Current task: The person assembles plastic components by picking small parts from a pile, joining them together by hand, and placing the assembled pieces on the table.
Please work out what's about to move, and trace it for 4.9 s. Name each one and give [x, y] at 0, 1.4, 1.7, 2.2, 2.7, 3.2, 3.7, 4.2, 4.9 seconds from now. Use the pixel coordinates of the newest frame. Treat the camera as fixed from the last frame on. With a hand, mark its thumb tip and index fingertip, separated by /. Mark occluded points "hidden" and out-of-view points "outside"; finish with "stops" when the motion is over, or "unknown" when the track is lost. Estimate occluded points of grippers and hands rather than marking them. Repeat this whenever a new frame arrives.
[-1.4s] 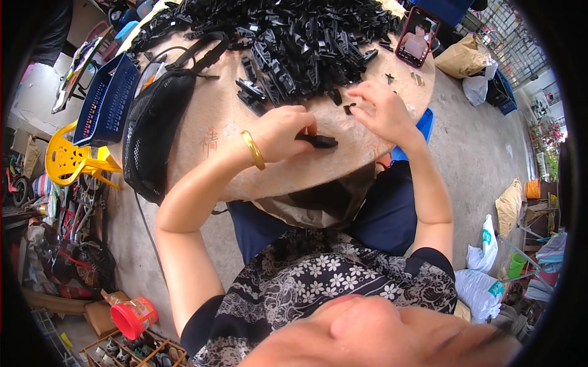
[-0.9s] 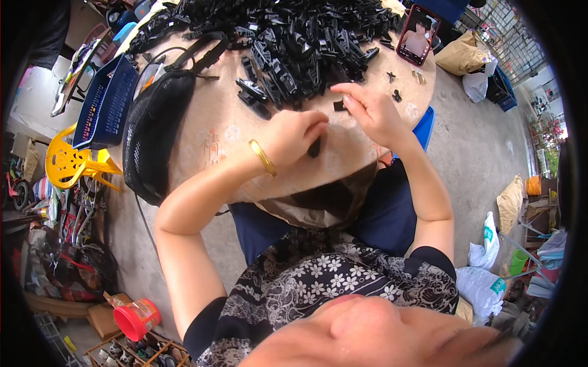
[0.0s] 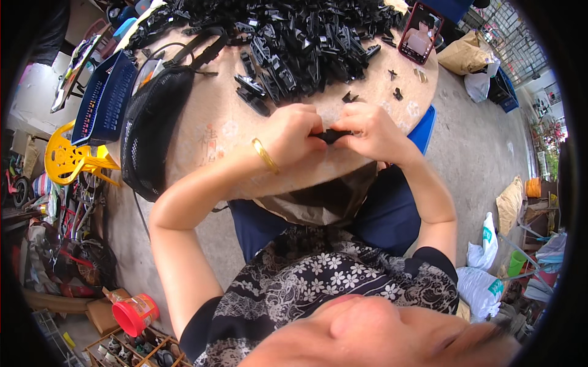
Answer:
long black plastic clip body: [327, 137] [333, 161] [333, 161] [333, 161] [333, 161] [333, 161] [333, 161] hidden hidden
long black plastic clip body: hidden [315, 126] [317, 129] [314, 127] [323, 132] [324, 131] [325, 149] [328, 154] [328, 154]
long black plastic clip body: hidden [264, 99] [264, 99] [264, 99] [264, 99] [264, 99] [288, 107] [311, 115] [320, 129]
small black plastic cap: hidden hidden hidden hidden hidden hidden hidden [337, 98] [340, 126]
left hand: [318, 144]/[314, 132] [309, 134]/[308, 119] [308, 137]/[303, 122] [310, 139]/[306, 121] [313, 130]/[329, 118] [313, 137]/[310, 127] [297, 135]/[296, 116] [291, 123]/[291, 110] [309, 135]/[306, 124]
right hand: [345, 141]/[337, 127] [350, 81]/[348, 75] [358, 118]/[356, 111] [357, 127]/[343, 116] [357, 133]/[356, 119] [351, 131]/[351, 120] [339, 154]/[340, 138] [345, 102]/[341, 95] [343, 133]/[340, 118]

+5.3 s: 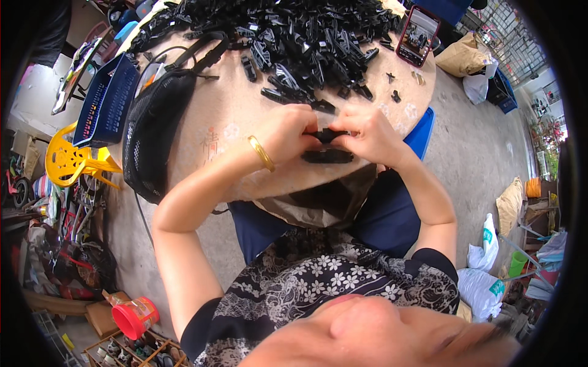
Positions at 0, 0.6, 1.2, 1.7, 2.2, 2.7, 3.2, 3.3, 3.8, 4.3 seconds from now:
long black plastic clip body: [324, 136] [323, 158] stops
long black plastic clip body: [277, 95] [306, 112] [316, 128] [297, 115] [315, 126] [323, 131] [322, 138] stops
long black plastic clip body: hidden hidden hidden hidden hidden [284, 91] [294, 97] [297, 102] [317, 125] [315, 116]
small black plastic cap: hidden hidden [347, 115] [340, 137] [336, 123] [335, 130] hidden hidden hidden hidden
small black plastic cap: hidden hidden hidden hidden hidden hidden [316, 96] [324, 98] [351, 114] [342, 111]
left hand: [314, 146]/[307, 135] [283, 115]/[284, 105] [306, 131]/[310, 122] [307, 132]/[301, 115] [314, 131]/[314, 119] [316, 137]/[314, 128] [279, 101]/[285, 90] [282, 105]/[287, 96] [305, 129]/[305, 119] [313, 126]/[311, 113]
right hand: [338, 141]/[334, 129] [333, 114]/[326, 102] [350, 124]/[346, 111] [348, 145]/[342, 132] [345, 130]/[339, 116] [336, 138]/[331, 125] [318, 104]/[314, 90] [325, 103]/[321, 89] [355, 121]/[351, 108] [346, 120]/[342, 104]

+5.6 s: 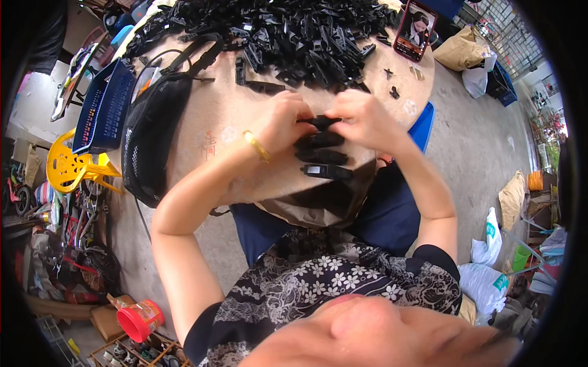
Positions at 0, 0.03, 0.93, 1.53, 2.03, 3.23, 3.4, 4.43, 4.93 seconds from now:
long black plastic clip body: [319, 122] [320, 122] [331, 137] stops
long black plastic clip body: [266, 88] [266, 88] [296, 104] [300, 109] [319, 122] [309, 114] [308, 114] [313, 115] [313, 117]
small black plastic cap: hidden hidden [339, 100] [330, 116] [341, 128] stops
small black plastic cap: hidden hidden hidden hidden [355, 83] [345, 97] [338, 100] [331, 110] [333, 107]
left hand: [309, 129]/[306, 119] [310, 130]/[307, 119] [289, 108]/[289, 99] [294, 116]/[295, 102] [311, 126]/[317, 112] [303, 119]/[302, 107] [298, 119]/[296, 108] [298, 121]/[295, 111] [298, 124]/[295, 113]
right hand: [340, 126]/[338, 114] [336, 127]/[334, 115] [349, 98]/[344, 90] [345, 112]/[342, 107] [349, 86]/[353, 77] [347, 106]/[344, 90] [340, 109]/[336, 95] [338, 116]/[332, 102] [338, 115]/[336, 104]

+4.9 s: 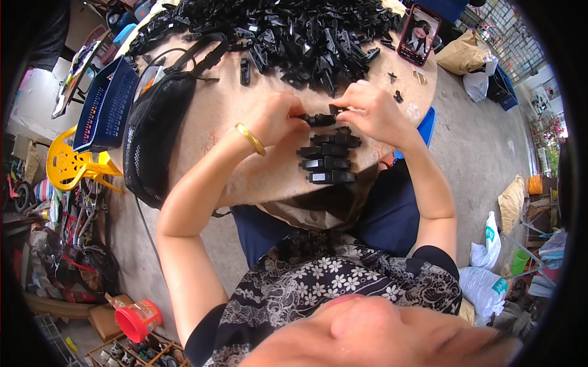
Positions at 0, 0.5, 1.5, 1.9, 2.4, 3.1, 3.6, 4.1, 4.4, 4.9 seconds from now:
long black plastic clip body: [317, 119] [317, 120] [333, 144] stops
long black plastic clip body: [245, 72] [245, 72] [285, 101] [312, 113] [315, 116] [320, 116] [329, 133] stops
long black plastic clip body: hidden hidden hidden hidden hidden hidden hidden [303, 84] [321, 114] [320, 114]
small black plastic cap: hidden hidden hidden hidden [345, 112] [329, 114] hidden hidden hidden hidden
left hand: [301, 126]/[298, 115] [302, 127]/[301, 117] [273, 102]/[273, 91] [303, 118]/[301, 107] [306, 121]/[305, 110] [307, 123]/[305, 112] [316, 122]/[315, 112] [302, 92]/[301, 77] [312, 110]/[320, 102] [307, 116]/[311, 107]
right hand: [341, 118]/[339, 107] [333, 125]/[329, 112] [355, 84]/[355, 77] [359, 101]/[353, 91] [347, 120]/[345, 109] [329, 120]/[326, 109] [331, 90]/[336, 70] [348, 71]/[352, 60] [359, 78]/[362, 66] [364, 75]/[365, 68]

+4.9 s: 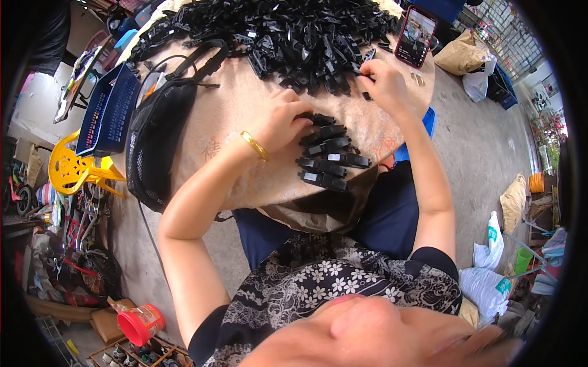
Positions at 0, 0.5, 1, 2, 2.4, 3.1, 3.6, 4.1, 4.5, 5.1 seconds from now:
long black plastic clip body: [317, 119] [317, 119] [314, 116] [322, 138] stops
long black plastic clip body: hidden hidden hidden hidden [304, 90] [301, 95] [301, 114] [312, 113] [313, 117] [313, 135]
left hand: [305, 121]/[309, 112] [307, 123]/[310, 114] [311, 126]/[311, 113] [310, 127]/[306, 122] [305, 104]/[304, 89] [291, 102]/[291, 95] [289, 107]/[305, 101] [301, 121]/[303, 109] [303, 124]/[299, 115] [268, 75]/[262, 63]
right hand: [361, 78]/[362, 71] [364, 68]/[362, 49] [330, 112]/[319, 96] [313, 95]/[312, 80] [313, 80]/[311, 74] [338, 104]/[338, 101] [327, 123]/[325, 112] [327, 116]/[322, 104] [323, 121]/[318, 111] [320, 99]/[324, 87]

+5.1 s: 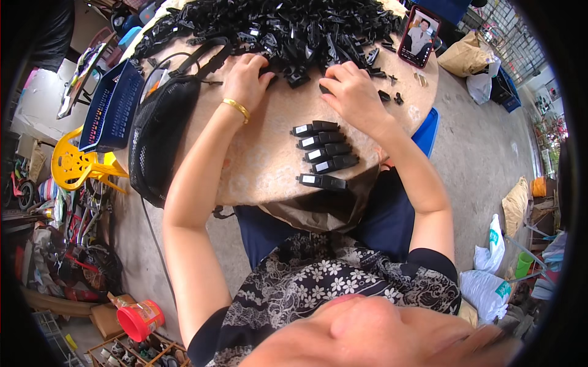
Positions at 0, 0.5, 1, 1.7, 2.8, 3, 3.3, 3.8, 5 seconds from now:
long black plastic clip body: [266, 70] [278, 80] [304, 112] [316, 116] [317, 125] [317, 125] [317, 125] [317, 125] hidden
long black plastic clip body: hidden hidden [261, 86] [261, 86] [307, 108] [311, 108] [307, 109] [317, 110] hidden
small black plastic cap: [325, 88] [336, 97] [322, 106] [325, 114] hidden hidden hidden hidden hidden
left hand: [272, 74]/[266, 61] [284, 87]/[284, 69] [302, 118]/[300, 104] [306, 121]/[302, 111] [301, 112]/[302, 100] [304, 114]/[305, 102] [306, 115]/[303, 103] [311, 117]/[310, 108] [338, 167]/[348, 155]
right hand: [323, 98]/[327, 86] [333, 101]/[338, 92] [331, 109]/[323, 96] [330, 120]/[327, 108] [334, 109]/[327, 96] [336, 95]/[327, 88] [327, 105]/[322, 100] [328, 114]/[324, 104] [313, 61]/[336, 35]

